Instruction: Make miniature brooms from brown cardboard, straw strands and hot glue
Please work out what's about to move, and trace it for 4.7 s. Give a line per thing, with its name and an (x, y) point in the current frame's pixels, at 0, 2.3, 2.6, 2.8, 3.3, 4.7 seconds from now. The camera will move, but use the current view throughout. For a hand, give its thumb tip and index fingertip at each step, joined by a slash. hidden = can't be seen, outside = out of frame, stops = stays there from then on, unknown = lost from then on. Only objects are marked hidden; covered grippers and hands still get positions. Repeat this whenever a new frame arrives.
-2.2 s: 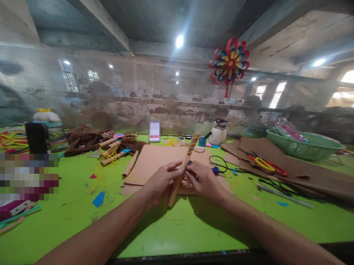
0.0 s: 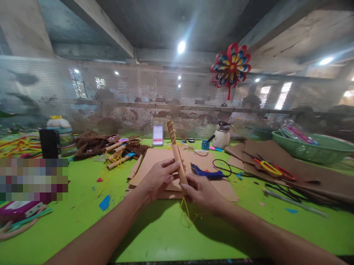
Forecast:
brown cardboard-wrapped miniature broom: (178, 158) (173, 166) (171, 164) (172, 165) (177, 168) (177, 166)
blue hot glue gun: (207, 174) (200, 176) (207, 164) (210, 153) (206, 155) (206, 157)
left hand: (182, 164)/(184, 163) (175, 162)/(177, 163) (173, 161)/(175, 162) (174, 161)/(177, 163) (180, 166)/(183, 168) (179, 165)/(181, 167)
right hand: (181, 186)/(183, 190) (207, 182)/(207, 178) (209, 169)/(210, 170) (211, 159)/(210, 169) (206, 162)/(209, 172) (206, 165)/(208, 174)

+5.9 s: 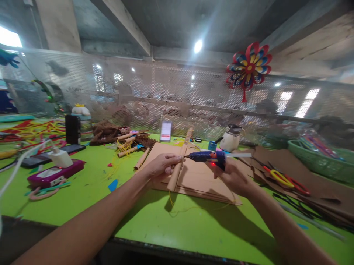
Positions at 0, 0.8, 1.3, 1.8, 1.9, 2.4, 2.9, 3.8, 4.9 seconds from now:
brown cardboard-wrapped miniature broom: (181, 160) (180, 158) (179, 158) (179, 156) (178, 156) (177, 154) (176, 152) stops
blue hot glue gun: (209, 158) (208, 160) (206, 163) (205, 164) (205, 164) (203, 166) (203, 167) (204, 164) (205, 167)
left hand: (184, 159)/(186, 161) (183, 157)/(183, 160) (183, 156)/(183, 158) (181, 155)/(182, 157) (181, 154)/(182, 156) (180, 151)/(182, 155) (177, 151)/(179, 152) stops
right hand: (209, 165)/(217, 178) (208, 167)/(213, 175) (206, 169)/(209, 176) (205, 170)/(210, 178) (206, 171)/(209, 177) (204, 172)/(209, 179) (203, 174)/(208, 180) (205, 172)/(210, 179) (206, 176)/(209, 182)

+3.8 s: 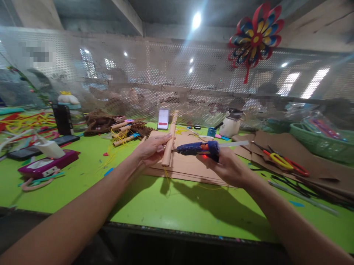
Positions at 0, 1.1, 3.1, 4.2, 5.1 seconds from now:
brown cardboard-wrapped miniature broom: (171, 138) (170, 137) (170, 151) (167, 153) (168, 165)
blue hot glue gun: (200, 149) (200, 152) (222, 141) (224, 155) (224, 155)
left hand: (173, 138)/(176, 138) (171, 136)/(175, 137) (174, 149)/(171, 150) unknown
right hand: (200, 157)/(205, 164) (201, 161)/(205, 167) (225, 148)/(223, 138) (178, 166)/(181, 168) (175, 170)/(181, 173)

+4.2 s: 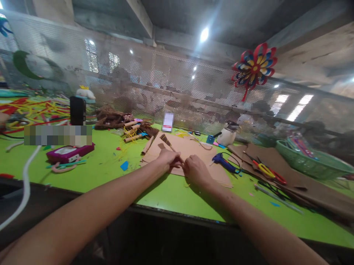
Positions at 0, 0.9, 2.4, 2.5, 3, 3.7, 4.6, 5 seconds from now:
brown cardboard-wrapped miniature broom: (175, 152) (174, 163) (176, 163) stops

